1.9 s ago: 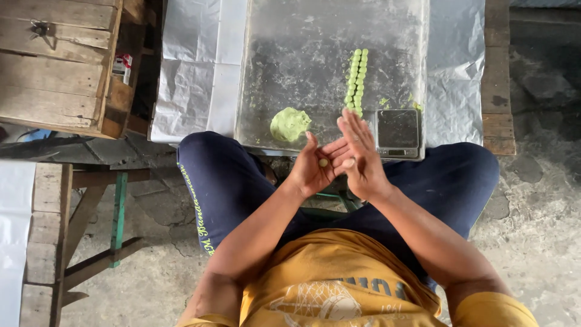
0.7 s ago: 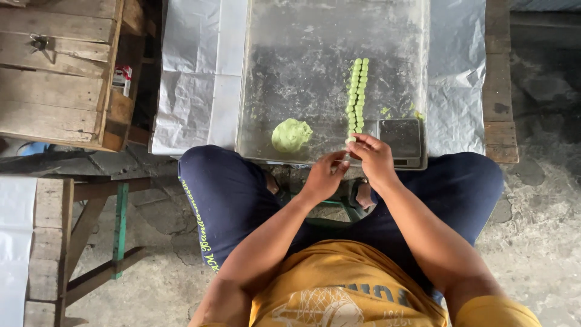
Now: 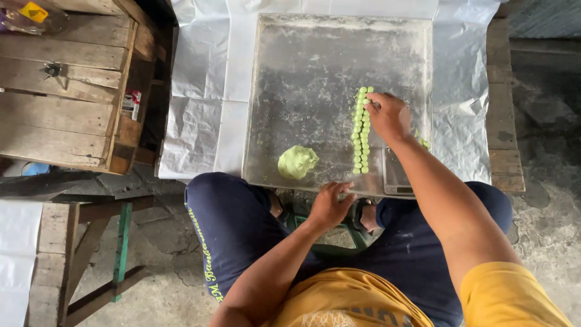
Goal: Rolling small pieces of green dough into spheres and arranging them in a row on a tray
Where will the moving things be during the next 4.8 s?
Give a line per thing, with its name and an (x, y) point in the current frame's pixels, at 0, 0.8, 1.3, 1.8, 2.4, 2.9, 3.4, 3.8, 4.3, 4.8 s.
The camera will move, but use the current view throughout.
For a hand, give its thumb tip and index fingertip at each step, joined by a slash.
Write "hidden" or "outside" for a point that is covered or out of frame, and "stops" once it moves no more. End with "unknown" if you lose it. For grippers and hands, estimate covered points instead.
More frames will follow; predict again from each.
small green dough ball: (366, 102) (356, 87) (357, 90) stops
small green dough piece: hidden hidden hidden hidden hidden (366, 173) (380, 161) (390, 160) (383, 162) (375, 163)
left hand: (354, 196)/(352, 185) (353, 194)/(353, 185) (353, 195)/(353, 185) (319, 180)/(325, 168) (313, 163)/(316, 161) (309, 166)/(314, 155) stops
right hand: (368, 106)/(367, 97) (360, 91)/(360, 88) (348, 99)/(350, 89) (316, 162)/(315, 156) (316, 170)/(319, 164) (372, 177)/(369, 171) (383, 155)/(379, 155) (400, 146)/(383, 159) (377, 161)/(375, 156) (380, 164)/(375, 155)

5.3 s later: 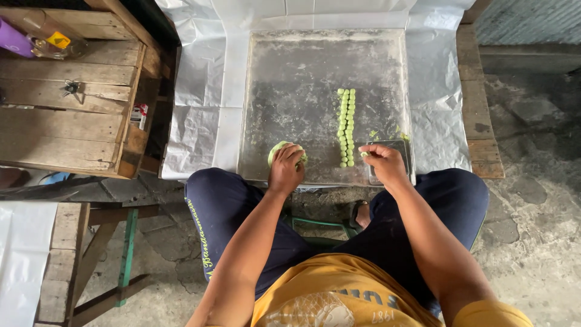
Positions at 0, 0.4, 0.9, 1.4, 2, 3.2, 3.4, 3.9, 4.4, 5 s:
small green dough piece: (365, 154) (370, 148) (387, 162) (391, 165) (391, 165) (391, 165) (391, 165) (390, 163) (348, 168) hidden
left hand: (300, 164)/(303, 153) (300, 165)/(303, 153) (299, 165)/(303, 153) (299, 165)/(303, 153) (299, 164)/(302, 152) (300, 163)/(303, 152) (305, 162)/(303, 152) (304, 163)/(290, 133) (347, 183)/(347, 165) (340, 179)/(334, 176)
right hand: (365, 160)/(361, 149) (376, 143)/(368, 147) (391, 165)/(391, 155) (403, 157)/(393, 154) (413, 150)/(407, 147) (429, 141)/(432, 136) (406, 149)/(416, 142) (387, 169)/(389, 163) (352, 169)/(352, 167) (330, 175)/(326, 174)

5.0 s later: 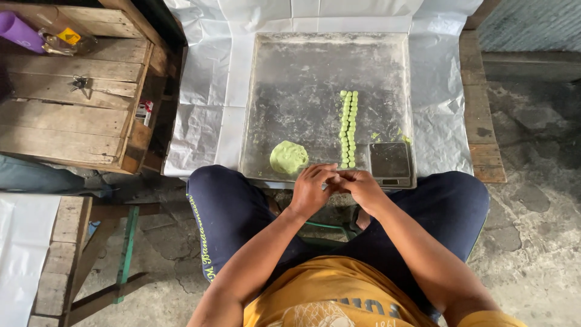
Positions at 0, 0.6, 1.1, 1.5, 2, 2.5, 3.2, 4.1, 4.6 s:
left hand: (340, 180)/(335, 177) (309, 161)/(330, 156) (292, 158)/(334, 152) (290, 162)/(338, 157) (296, 163)/(343, 158) (298, 165)/(346, 162) (293, 159)/(339, 156) (304, 170)/(351, 167) (303, 163)/(344, 156)
right hand: (331, 176)/(327, 175) (319, 188)/(320, 157) (304, 224)/(300, 171) (291, 247)/(283, 196) (288, 246)/(279, 194) (288, 249)/(278, 194) (306, 230)/(300, 181) (279, 237)/(279, 179) (287, 231)/(288, 171)

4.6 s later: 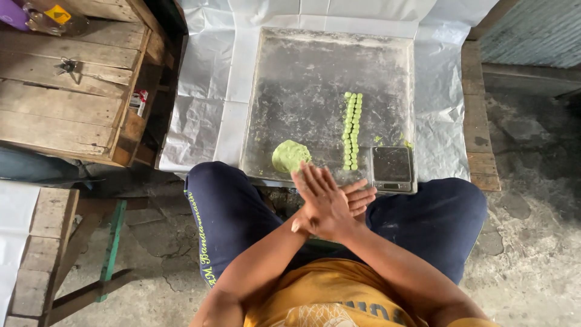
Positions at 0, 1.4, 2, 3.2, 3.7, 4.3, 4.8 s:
left hand: (310, 164)/(351, 159) (308, 155)/(346, 156) (309, 155)/(355, 163) (324, 158)/(363, 175) (323, 163)/(353, 157) (336, 185)/(372, 179) (303, 196)/(348, 171)
right hand: (293, 233)/(295, 171) (311, 214)/(316, 163) (316, 204)/(321, 154) (311, 200)/(321, 150) (312, 208)/(320, 155) (317, 217)/(320, 159) (316, 246)/(320, 185)

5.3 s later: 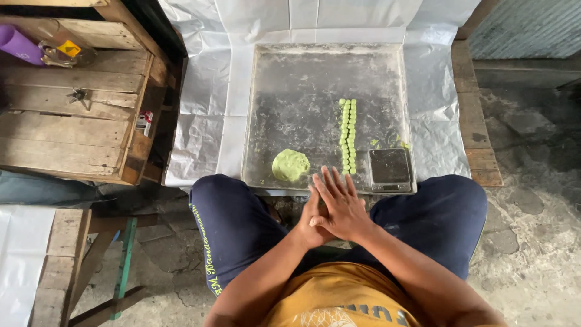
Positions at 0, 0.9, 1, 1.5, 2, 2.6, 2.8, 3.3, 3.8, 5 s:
left hand: (317, 190)/(339, 178) (296, 186)/(341, 179) (304, 188)/(342, 180) (297, 238)/(295, 187) (292, 184)/(334, 174) (277, 183)/(319, 160) (285, 239)/(286, 186) (291, 231)/(294, 176) (302, 189)/(327, 165) (272, 203)/(298, 162)
right hand: (306, 227)/(315, 176) (302, 248)/(293, 197) (303, 225)/(308, 176) (292, 255)/(286, 208) (298, 242)/(292, 191) (300, 243)/(292, 189) (293, 244)/(291, 187) (292, 248)/(284, 191) (306, 226)/(303, 172) (292, 257)/(282, 200)

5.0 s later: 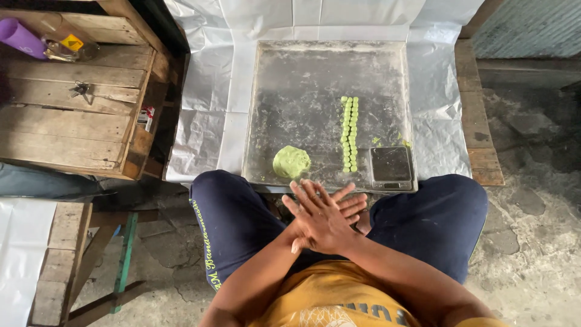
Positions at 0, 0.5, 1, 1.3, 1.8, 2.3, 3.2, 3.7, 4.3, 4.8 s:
left hand: (273, 200)/(299, 159) (290, 237)/(289, 183) (306, 211)/(308, 167) (288, 225)/(300, 178) (291, 239)/(290, 184) (299, 174)/(345, 179) (276, 200)/(304, 159) (309, 189)/(341, 180) (305, 211)/(305, 169) (295, 175)/(329, 164)
right hand: (292, 255)/(283, 198) (293, 247)/(289, 191) (300, 232)/(298, 180) (291, 258)/(280, 202) (297, 237)/(296, 180) (301, 220)/(307, 168) (290, 253)/(282, 195) (304, 223)/(305, 170) (298, 231)/(298, 177) (301, 226)/(299, 174)

